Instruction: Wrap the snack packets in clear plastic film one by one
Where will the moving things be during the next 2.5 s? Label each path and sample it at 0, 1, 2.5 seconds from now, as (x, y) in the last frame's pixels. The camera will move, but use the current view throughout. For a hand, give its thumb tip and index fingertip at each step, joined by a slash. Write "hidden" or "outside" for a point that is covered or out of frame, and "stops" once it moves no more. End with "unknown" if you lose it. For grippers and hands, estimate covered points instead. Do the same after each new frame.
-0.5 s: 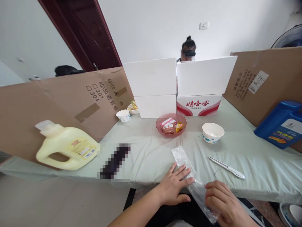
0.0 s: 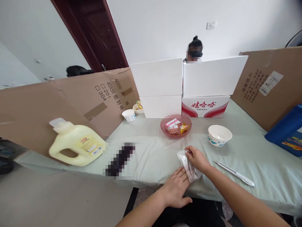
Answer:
left hand: (194, 204)/(197, 175) (183, 163)/(184, 162) (181, 163)/(187, 153)
right hand: (187, 153)/(185, 150) (196, 154)/(194, 150) (187, 155)/(188, 157)

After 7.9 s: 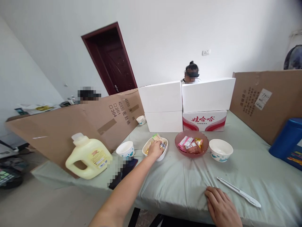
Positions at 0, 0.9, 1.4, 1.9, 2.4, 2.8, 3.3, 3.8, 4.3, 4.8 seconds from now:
clear plastic film: hidden (190, 181) (194, 183) (193, 181) (187, 184) (189, 201) (191, 200) (186, 195) (189, 193) (189, 203)
yellow snack packet: (159, 143) (190, 180) (194, 184) (191, 183) (188, 183) (189, 184) (194, 186) (183, 139) stops
white utility knife: (239, 192) (194, 180) (239, 192) stops
left hand: (162, 148)/(162, 142) (188, 194)/(193, 190) (189, 189)/(189, 181) (172, 174)/(172, 176) (177, 191)/(179, 180) (185, 206)/(187, 205) (195, 199)/(193, 181) (185, 144)/(179, 136) (187, 179)/(187, 170) (184, 198)/(187, 177)
right hand: (209, 199)/(205, 194) (204, 183)/(198, 178) (219, 186)/(215, 180) (217, 183)/(215, 181) (202, 197)/(198, 188) (207, 200)/(206, 203) (205, 184)/(201, 175) (204, 184)/(201, 175) (204, 184)/(201, 175) (205, 192)/(204, 183)

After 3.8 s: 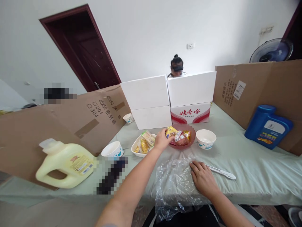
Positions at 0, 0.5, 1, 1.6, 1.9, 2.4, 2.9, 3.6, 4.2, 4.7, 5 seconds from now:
clear plastic film: (177, 184) (179, 182) (180, 190) (181, 183) (184, 183) (182, 179) (180, 177) (177, 178) (177, 179) (177, 175) (177, 173)
left hand: (173, 138)/(168, 130) (177, 169)/(177, 161) (175, 187)/(177, 168) (162, 170)/(164, 166) (154, 202)/(162, 198) (157, 199)/(163, 200) (154, 172)/(153, 180) (154, 181)/(155, 173) (165, 188)/(165, 174) (149, 181)/(152, 182) (153, 169)/(155, 168)
right hand: (193, 171)/(190, 164) (193, 171)/(190, 164) (193, 178)/(193, 170) (198, 165)/(197, 164) (210, 174)/(206, 173) (219, 197)/(205, 188) (207, 177)/(206, 179) (200, 173)/(200, 165) (190, 191)/(187, 170) (208, 184)/(205, 185) (201, 168)/(202, 171)

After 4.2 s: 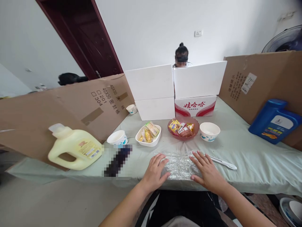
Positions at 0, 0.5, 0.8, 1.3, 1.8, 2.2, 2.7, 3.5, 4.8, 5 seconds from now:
clear plastic film: (180, 167) (180, 163) (180, 162) (181, 161) (181, 164) (193, 172) (176, 156) (178, 159) (177, 162) (178, 163)
left hand: (168, 175)/(169, 162) (153, 167)/(156, 169) (156, 157)/(158, 157) (173, 165)/(173, 154) (181, 174)/(180, 162) (192, 192)/(195, 175) (187, 185)/(187, 168) (175, 160)/(174, 160) (173, 163)/(176, 151) (173, 160)/(176, 155)
right hand: (192, 178)/(189, 159) (209, 173)/(206, 173) (204, 158)/(204, 161) (190, 165)/(188, 156) (199, 182)/(195, 165) (214, 184)/(206, 182) (176, 149)/(174, 145) (181, 148)/(181, 149) (179, 157)/(179, 156) (180, 157)/(178, 154)

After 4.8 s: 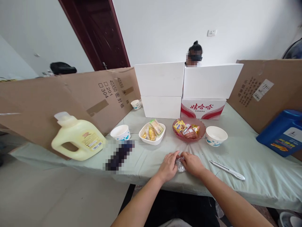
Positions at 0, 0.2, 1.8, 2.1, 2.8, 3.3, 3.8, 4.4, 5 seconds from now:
clear plastic film: hidden hidden hidden (157, 126) (163, 121) (181, 163) (179, 164) (182, 167) (181, 163)
green-edged snack packet: (157, 127) (157, 127) (157, 127) (157, 127) (163, 121) (181, 166) (178, 165) (182, 168) (184, 163)
white utility knife: (228, 170) (228, 170) (228, 170) (228, 170) (226, 171) (223, 170) (186, 163) (230, 168) (230, 168)
left hand: (176, 164)/(180, 152) (176, 161)/(179, 156) (174, 161)/(177, 160) (167, 149)/(169, 146) (163, 126)/(164, 119) (170, 169)/(180, 168) (174, 173)/(173, 166) (171, 167)/(177, 161) (172, 171)/(176, 166)
right hand: (183, 159)/(182, 158) (183, 159)/(181, 155) (206, 134)/(207, 132) unknown

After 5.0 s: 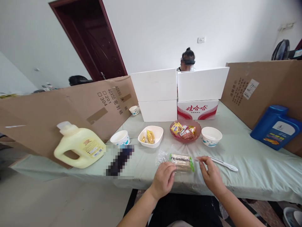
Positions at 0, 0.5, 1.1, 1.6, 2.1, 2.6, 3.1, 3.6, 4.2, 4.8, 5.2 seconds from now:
clear plastic film: (178, 162) (183, 172) (188, 169) (185, 168) (179, 166) (181, 167) (184, 165) (180, 166) stops
green-edged snack packet: (182, 163) (181, 163) (184, 164) (179, 164) (187, 121) (187, 127) stops
left hand: (170, 171)/(174, 166) (168, 187)/(171, 188) (178, 165)/(178, 163) (178, 172)/(179, 161) (190, 125)/(187, 115) (170, 151)/(170, 147) (159, 183)/(161, 174) (153, 176)/(154, 174) (156, 159)/(153, 151) (157, 155)/(158, 148) (175, 163)/(178, 158)
right hand: (201, 163)/(199, 161) (205, 184)/(201, 185) (197, 161)/(194, 155) (197, 162)/(193, 156) (197, 162)/(193, 156) (197, 162)/(194, 156) (206, 156)/(202, 155) (209, 181)/(207, 181) (204, 158)/(202, 158) (199, 156)/(200, 159) (199, 156)/(200, 159)

